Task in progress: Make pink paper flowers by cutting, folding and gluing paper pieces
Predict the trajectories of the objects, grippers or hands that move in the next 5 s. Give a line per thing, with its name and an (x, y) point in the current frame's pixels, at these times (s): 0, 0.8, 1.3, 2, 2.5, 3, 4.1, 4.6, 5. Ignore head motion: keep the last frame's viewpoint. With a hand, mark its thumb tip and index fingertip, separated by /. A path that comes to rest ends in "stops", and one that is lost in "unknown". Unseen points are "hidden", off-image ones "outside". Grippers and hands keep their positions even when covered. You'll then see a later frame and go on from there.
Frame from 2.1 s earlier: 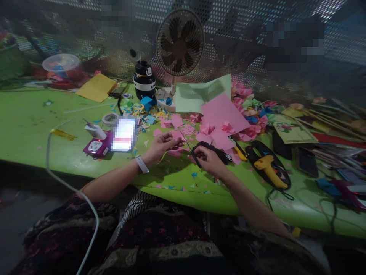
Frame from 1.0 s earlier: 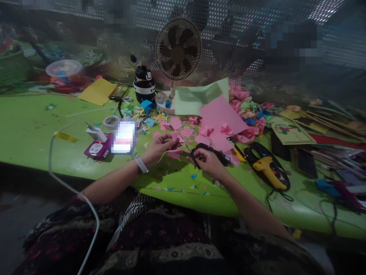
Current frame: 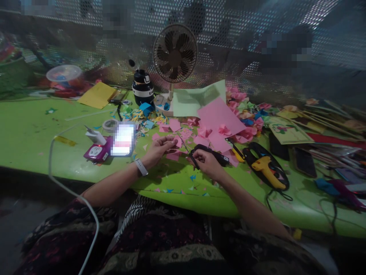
black-handled scissors: (190, 154) (191, 155) (190, 154) (194, 135) stops
small folded pink paper piece: (177, 142) (178, 143) (177, 143) (172, 138) (173, 133) (170, 135) (180, 142) stops
left hand: (178, 141)/(175, 141) (177, 142)/(175, 140) (177, 141)/(176, 140) (169, 131)/(170, 135) (173, 138)/(172, 129) (170, 133)/(169, 130) (179, 142)/(180, 147) (175, 138)/(176, 139) (176, 140)/(180, 143)
right hand: (184, 160)/(193, 162) (184, 160)/(193, 162) (186, 158)/(194, 160) (196, 137)/(201, 136) (197, 141)/(200, 138) (174, 155)/(173, 153) (183, 147)/(177, 140) (180, 149)/(172, 145) (182, 143)/(182, 146)

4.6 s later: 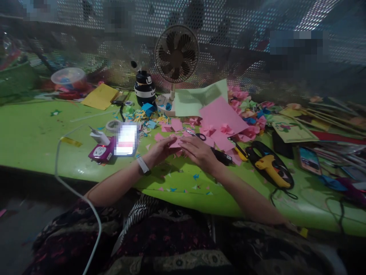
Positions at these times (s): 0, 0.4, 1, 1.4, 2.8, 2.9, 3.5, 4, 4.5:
left hand: (177, 138)/(178, 138) (178, 139)/(182, 143) (182, 145)/(184, 143) (183, 145)/(183, 145) (183, 145)/(183, 147) (183, 145)/(182, 147) (184, 148)/(181, 152) (181, 145)/(179, 148) (180, 139)/(178, 143)
right hand: (182, 149)/(174, 145) (184, 142)/(185, 145) (184, 143)/(186, 145) (184, 143)/(186, 146) (184, 143)/(188, 147) (183, 143)/(188, 147) (182, 146)/(187, 151) (186, 143)/(191, 148) (181, 146)/(184, 153)

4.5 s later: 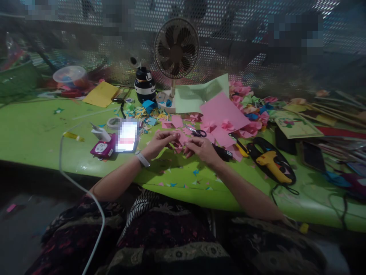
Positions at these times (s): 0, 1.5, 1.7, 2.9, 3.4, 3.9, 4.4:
small folded pink paper piece: (182, 140) (182, 139) (182, 139) (184, 142) (182, 140) (171, 128) (168, 125)
left hand: (180, 135)/(178, 139) (182, 143)/(184, 146) (182, 143)/(184, 147) (184, 145)/(183, 150) (183, 145)/(182, 148) (172, 126)/(170, 129) (169, 122)/(167, 126)
right hand: (181, 142)/(184, 149) (183, 140)/(186, 143) (183, 140)/(186, 144) (183, 141)/(189, 148) (183, 140)/(189, 149) (199, 127)/(201, 137) (213, 121)/(216, 125)

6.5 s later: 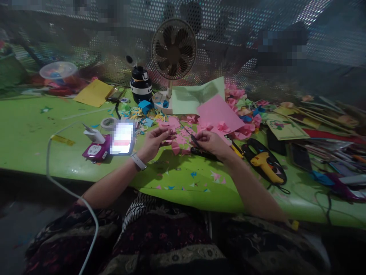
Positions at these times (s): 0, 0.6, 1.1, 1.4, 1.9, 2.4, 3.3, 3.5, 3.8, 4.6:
black-handled scissors: (192, 137) (189, 146) (188, 146) (188, 146) (188, 146) (189, 146) (191, 148) (191, 148) (200, 138) (194, 131)
left hand: (173, 131)/(171, 131) (177, 135)/(173, 134) (177, 135)/(174, 135) (177, 136)/(174, 136) (177, 135)/(173, 135) (178, 137)/(174, 136) (176, 136)/(174, 134) (175, 135)/(173, 133) (173, 134)/(171, 129) (172, 131)/(168, 129)
right hand: (189, 142)/(196, 140) (182, 155)/(190, 151) (182, 155)/(190, 152) (182, 154)/(190, 153) (182, 153)/(191, 153) (183, 154)/(191, 153) (183, 152)/(192, 155) (184, 151)/(193, 154) (191, 140)/(200, 142) (195, 133)/(198, 135)

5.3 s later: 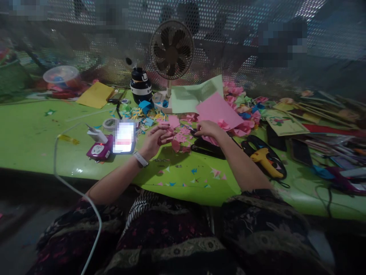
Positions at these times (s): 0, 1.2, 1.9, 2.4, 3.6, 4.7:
small folded pink paper piece: (173, 133) (175, 137) (179, 137) (179, 137) (181, 142) (179, 141)
left hand: (169, 130)/(167, 128) (176, 135)/(174, 132) (177, 141)/(173, 141) (179, 140)/(178, 133) (180, 146)/(175, 148) (179, 146)/(175, 148)
right hand: (195, 134)/(198, 133) (173, 139)/(176, 141) (184, 132)/(186, 132) (180, 138)/(184, 143) (180, 145)/(187, 144) (179, 144)/(182, 144)

